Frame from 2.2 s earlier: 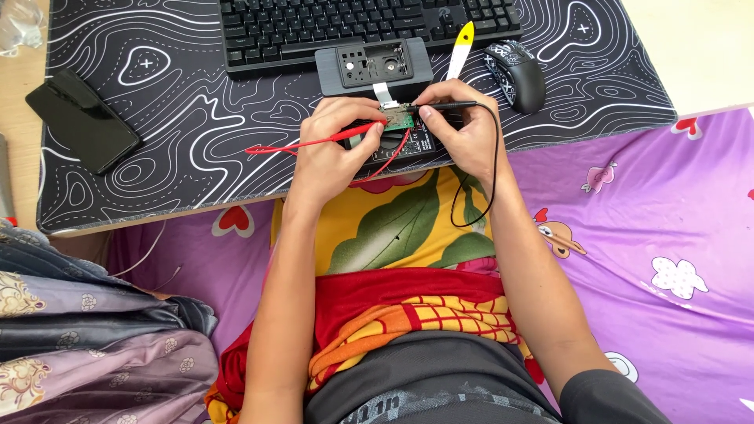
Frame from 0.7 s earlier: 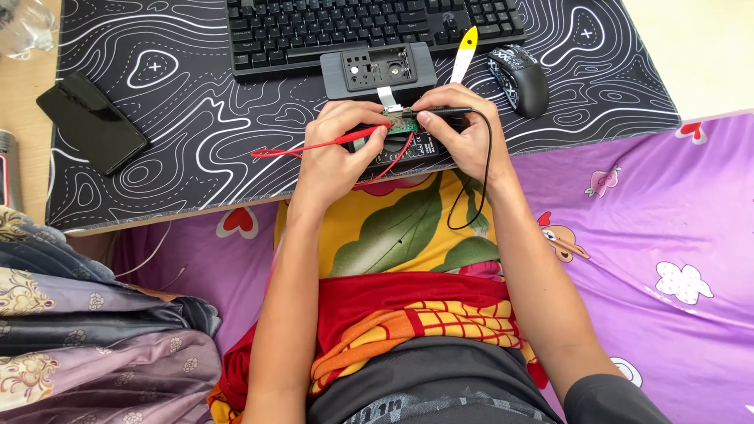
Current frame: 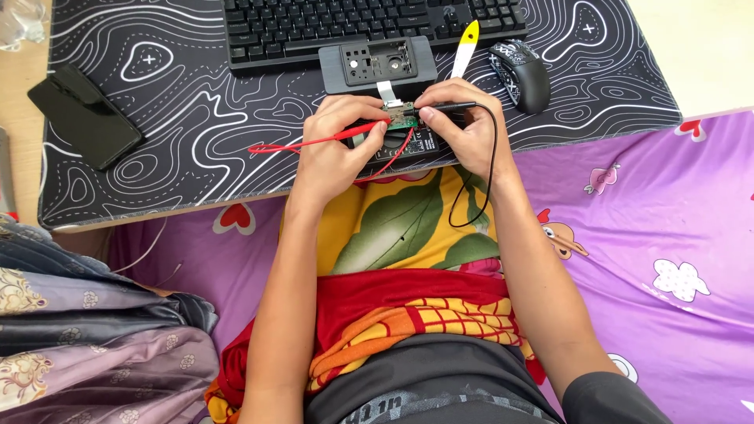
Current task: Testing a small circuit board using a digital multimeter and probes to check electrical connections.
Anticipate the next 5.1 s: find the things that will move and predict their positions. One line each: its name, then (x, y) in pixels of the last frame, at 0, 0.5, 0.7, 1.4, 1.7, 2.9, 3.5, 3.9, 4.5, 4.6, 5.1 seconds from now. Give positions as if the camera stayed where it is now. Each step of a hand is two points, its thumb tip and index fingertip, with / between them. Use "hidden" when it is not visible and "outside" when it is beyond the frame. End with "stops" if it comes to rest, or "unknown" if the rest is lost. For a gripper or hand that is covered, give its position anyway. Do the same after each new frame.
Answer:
black multimeter probe: (445, 107) (447, 107) (448, 108) (459, 100) (452, 106) (449, 108) stops
right hand: (419, 108)/(415, 104) (423, 108)/(418, 107) (423, 107)/(419, 109) (436, 97)/(428, 101) (426, 105)/(421, 106) stops

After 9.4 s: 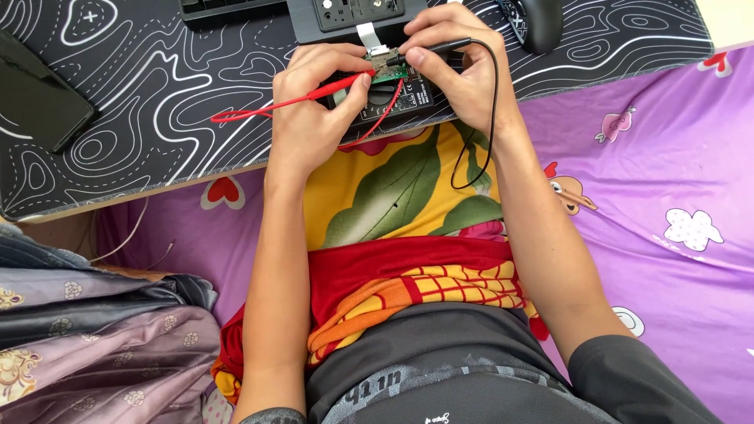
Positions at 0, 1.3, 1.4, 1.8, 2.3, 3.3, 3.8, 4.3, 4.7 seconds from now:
black multimeter probe: (437, 47) (441, 45) (442, 46) (440, 47) (442, 46) (454, 36) (448, 39) (447, 41) (443, 44)
right hand: (406, 50)/(401, 50) (413, 45)/(408, 50) (414, 43)/(409, 50) (412, 47)/(407, 50) (413, 43)/(409, 50) (429, 30)/(425, 49) (426, 32)/(421, 48) (422, 35)/(420, 50) (416, 40)/(412, 50)

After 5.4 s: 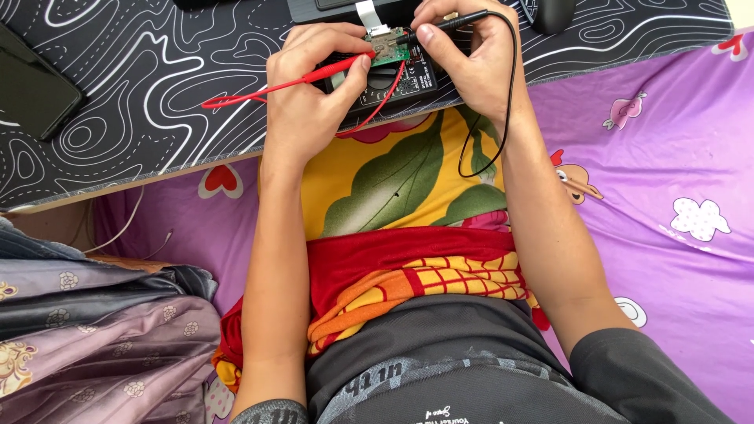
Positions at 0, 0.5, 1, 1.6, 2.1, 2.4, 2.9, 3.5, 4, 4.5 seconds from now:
black multimeter probe: (449, 24) (453, 30) (453, 30) (455, 30) (458, 25) (461, 24) (451, 32) (468, 27) (457, 29) (453, 32)
right hand: (422, 25)/(418, 28) (425, 25)/(425, 32) (427, 22)/(427, 35) (429, 23)/(428, 33) (433, 12)/(431, 25) (436, 7)/(431, 30) (423, 13)/(433, 49) (449, 8)/(437, 32) (432, 12)/(430, 35) (424, 17)/(433, 47)

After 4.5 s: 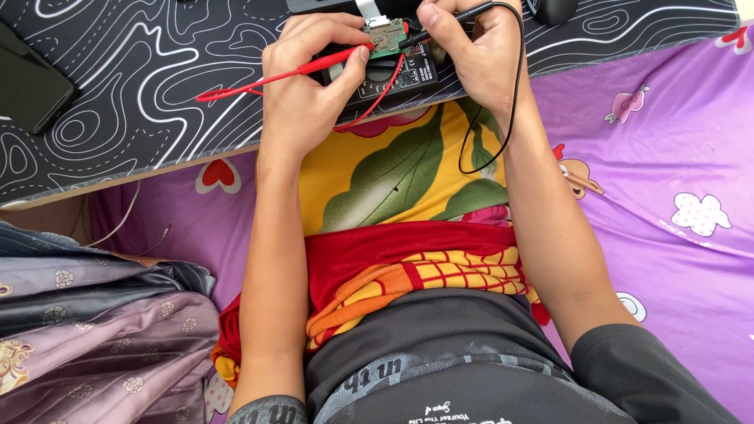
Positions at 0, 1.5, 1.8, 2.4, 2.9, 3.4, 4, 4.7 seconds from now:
black multimeter probe: (454, 21) (454, 18) (451, 12) (445, 14) (434, 19) (441, 13) (439, 16) (450, 11)
right hand: (424, 5)/(433, 37) (428, 31)/(422, 23) (424, 18)/(423, 12) (420, 22)/(415, 15) (402, 27)/(401, 16) (408, 17)/(407, 12) (409, 18)/(405, 16) (421, 6)/outside

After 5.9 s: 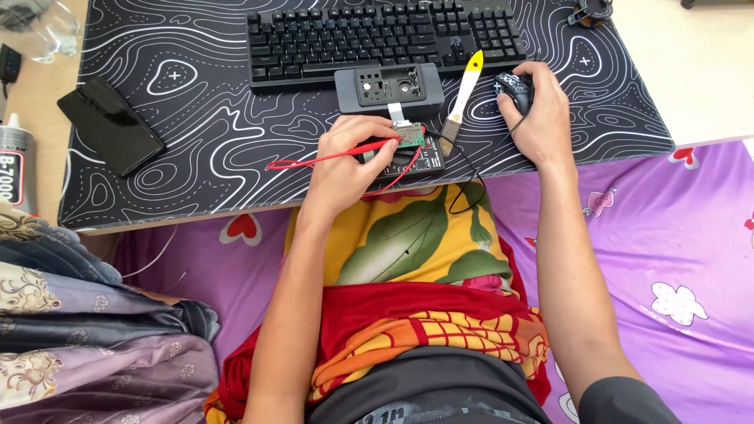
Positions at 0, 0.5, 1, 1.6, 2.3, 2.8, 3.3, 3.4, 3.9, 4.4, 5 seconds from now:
right hand: (503, 95)/(515, 75) (512, 93)/(525, 73) (514, 91)/(530, 69) (506, 97)/(520, 73) (511, 95)/(523, 76) (509, 96)/(519, 71) (508, 97)/(517, 76) (508, 98)/(520, 79) (508, 101)/(521, 76) (505, 97)/(509, 73) (505, 101)/(516, 75)

